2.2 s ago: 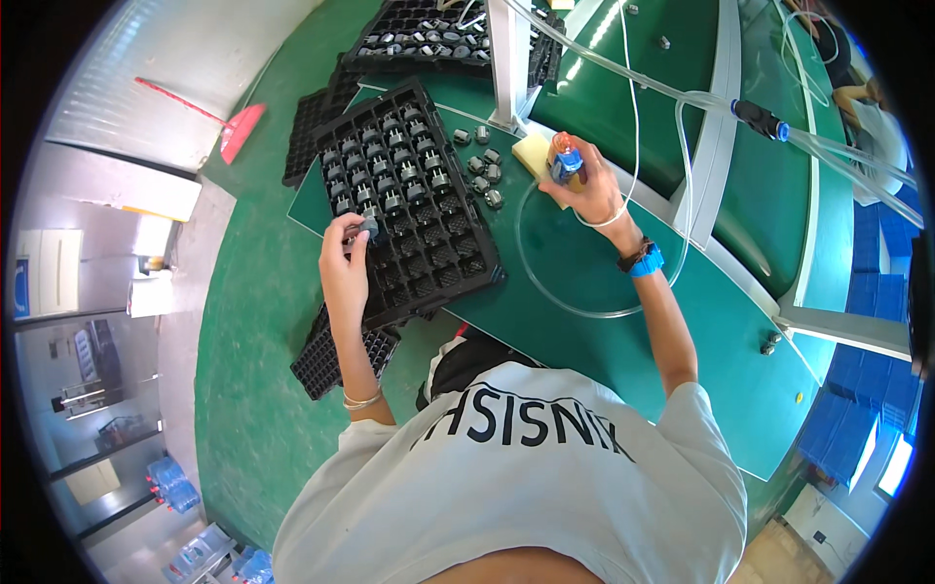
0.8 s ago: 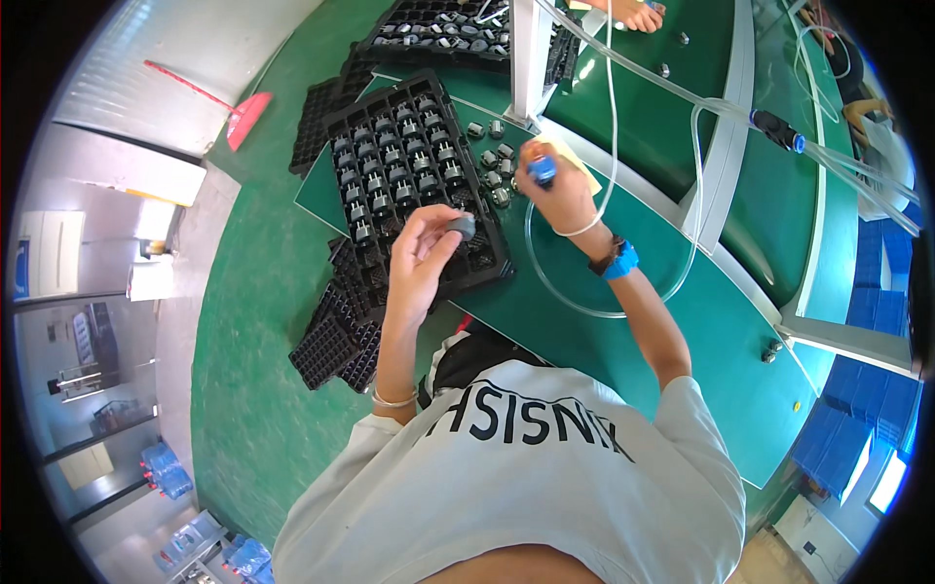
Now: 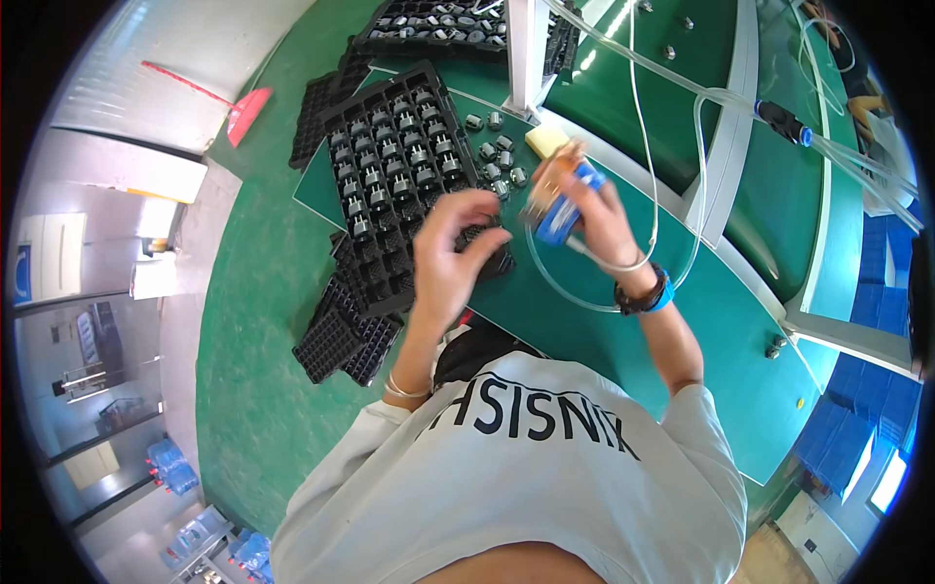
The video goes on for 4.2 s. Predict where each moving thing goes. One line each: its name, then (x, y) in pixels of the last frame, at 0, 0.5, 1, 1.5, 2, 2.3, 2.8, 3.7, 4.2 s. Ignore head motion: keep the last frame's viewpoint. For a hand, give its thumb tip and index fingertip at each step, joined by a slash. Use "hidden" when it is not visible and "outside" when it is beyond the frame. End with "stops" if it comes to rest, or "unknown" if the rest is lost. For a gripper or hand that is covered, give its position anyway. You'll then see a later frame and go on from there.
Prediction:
blue and orange handheld tester with cable: (564, 201) (591, 147) (593, 150) (586, 153) (635, 135) (589, 152) (588, 154) (605, 161) (592, 160)
small dark plug adapter: (359, 226) (357, 223) (361, 213) (381, 226) (383, 235) (387, 236) (392, 237) (593, 337) (576, 371)
left hand: (495, 232)/(483, 205) (362, 232)/(360, 218) (352, 225)/(349, 210) (374, 227)/(374, 213) (379, 232)/(378, 218) unknown
right hand: (569, 171)/(551, 166) (572, 158)/(585, 127) (560, 163)/(577, 132) (562, 159)/(572, 138) (599, 119)/(604, 107) (573, 144)/(587, 134) (561, 154)/(583, 135) (582, 161)/(588, 137) (566, 167)/(580, 135)

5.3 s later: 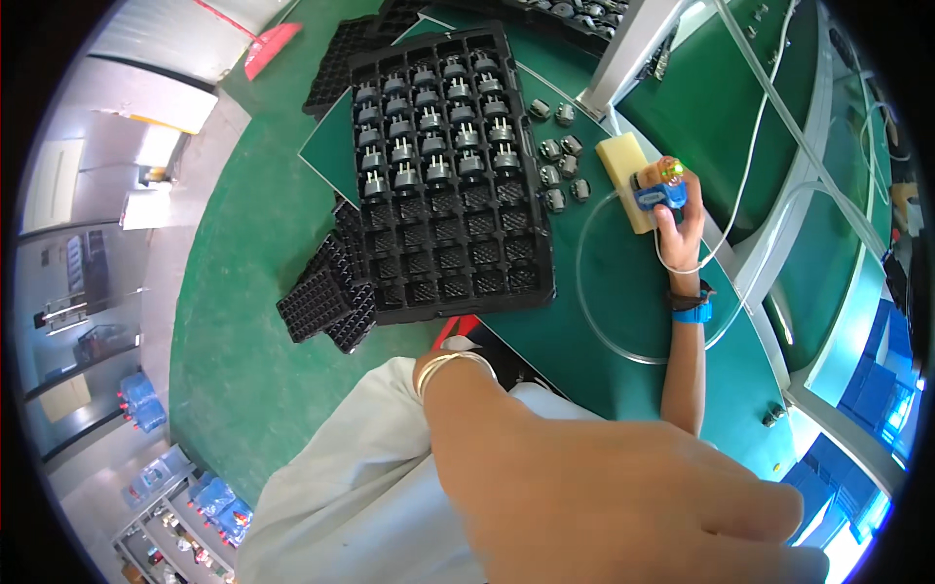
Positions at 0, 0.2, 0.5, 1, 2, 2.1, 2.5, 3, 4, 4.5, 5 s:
blue and orange handheld tester with cable: (662, 188) (679, 192) (721, 211) (708, 233) (708, 233) (708, 233) (708, 233) (684, 203) (765, 140) (715, 268) (687, 333)
small dark plug adapter: hidden hidden hidden hidden hidden hidden hidden (542, 320) (545, 309) (599, 294) (598, 308)
right hand: (657, 203)/(670, 164) (657, 198)/(671, 163) (675, 200)/(668, 163) (690, 192)/(688, 176) unknown

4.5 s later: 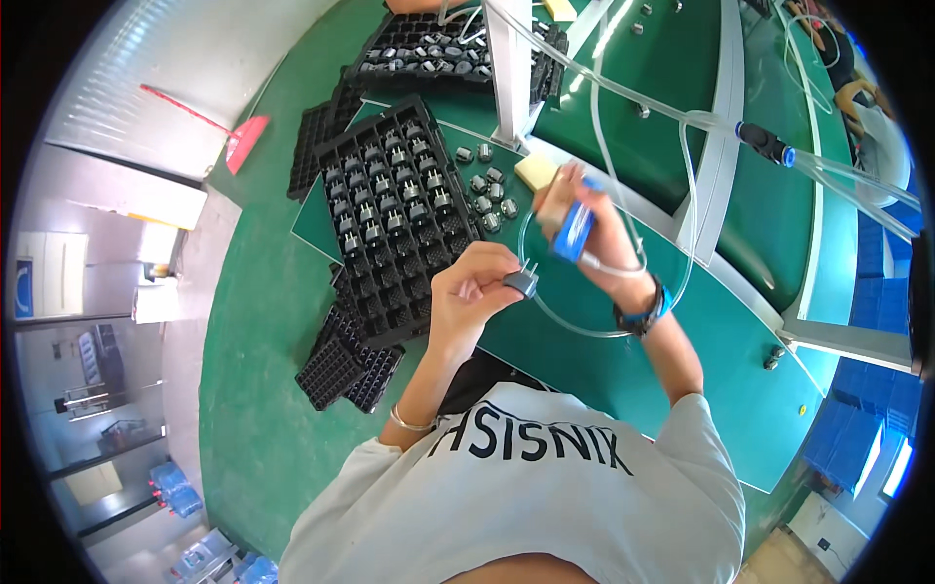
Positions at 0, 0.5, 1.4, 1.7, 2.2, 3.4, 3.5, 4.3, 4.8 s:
blue and orange handheld tester with cable: (571, 222) (558, 274) (572, 184) (628, 128) (651, 117) (580, 186) (585, 177) (587, 165) (653, 111)
small dark plug adapter: (418, 212) (418, 212) (420, 210) (446, 251) (459, 256) hidden hidden hidden hidden
small dark plug adapter: (394, 222) (394, 222) (394, 222) (394, 222) (394, 222) (395, 220) (395, 220) (412, 232) (443, 247)
left hand: (518, 296)/(514, 266) (524, 297)/(502, 256) (409, 209)/(414, 201) (429, 245)/(443, 236) (455, 265)/(450, 235) (439, 235)/(427, 210) (406, 231)/(401, 209) (402, 236)/(406, 217) (430, 249)/(436, 230)
right hand: (584, 178)/(556, 183) (566, 234)/(531, 240) (551, 195)/(571, 156) (608, 124)/(619, 118) (635, 110)/(648, 103) (581, 178)/(570, 164) (577, 176)/(578, 158) (565, 166)/(574, 150) (634, 105)/(648, 95)

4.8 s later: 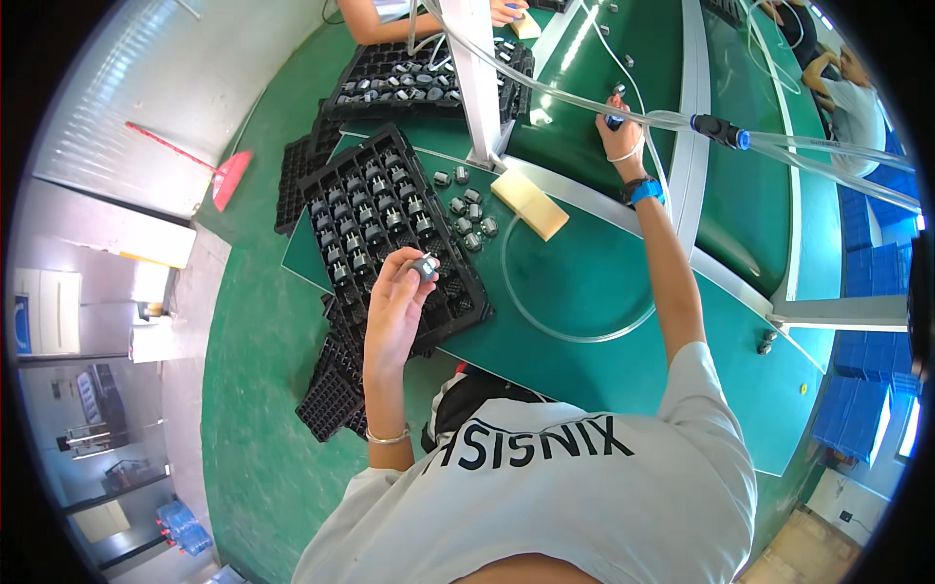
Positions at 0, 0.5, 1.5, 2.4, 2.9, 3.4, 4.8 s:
blue and orange handheld tester with cable: (615, 117) (559, 169) (548, 201) (580, 207) (543, 188) stops
small dark plug adapter: (425, 269) (433, 278) (451, 298) (458, 287) (436, 297) (439, 297) (457, 301)
right hand: (599, 113)/(611, 102) (547, 168)/(544, 158) (542, 179)/(531, 179) (581, 193)/(559, 176) (530, 191)/(535, 177) (519, 204)/(537, 167) (518, 205)/(534, 177)

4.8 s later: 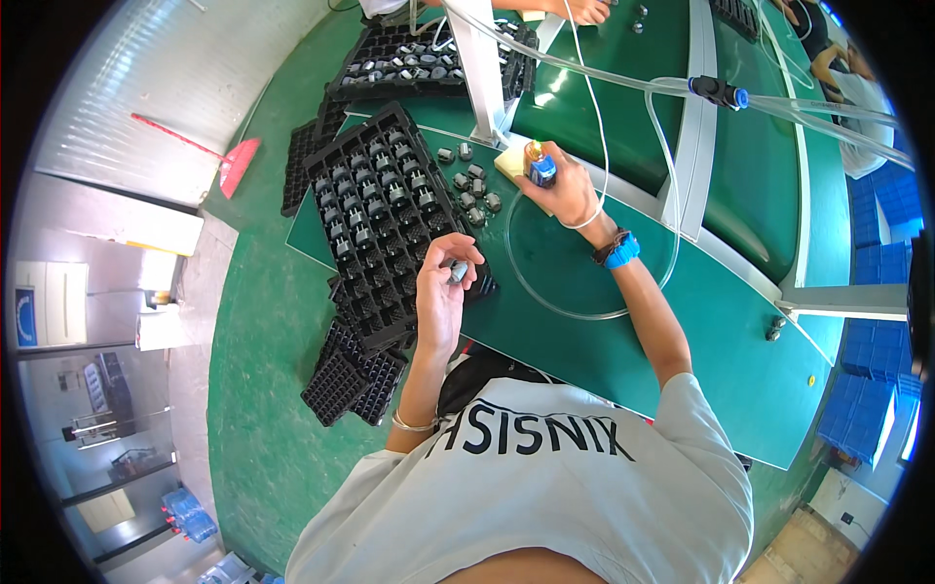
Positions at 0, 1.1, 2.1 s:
blue and orange handheld tester with cable: (541, 168) (623, 91) (576, 164)
small dark plug adapter: (457, 272) (475, 262) hidden
left hand: (447, 270)/(470, 243) (478, 267)/(472, 239) (402, 240)/(389, 217)
right hand: (522, 181)/(538, 152) (599, 87)/(608, 79) (559, 174)/(555, 161)

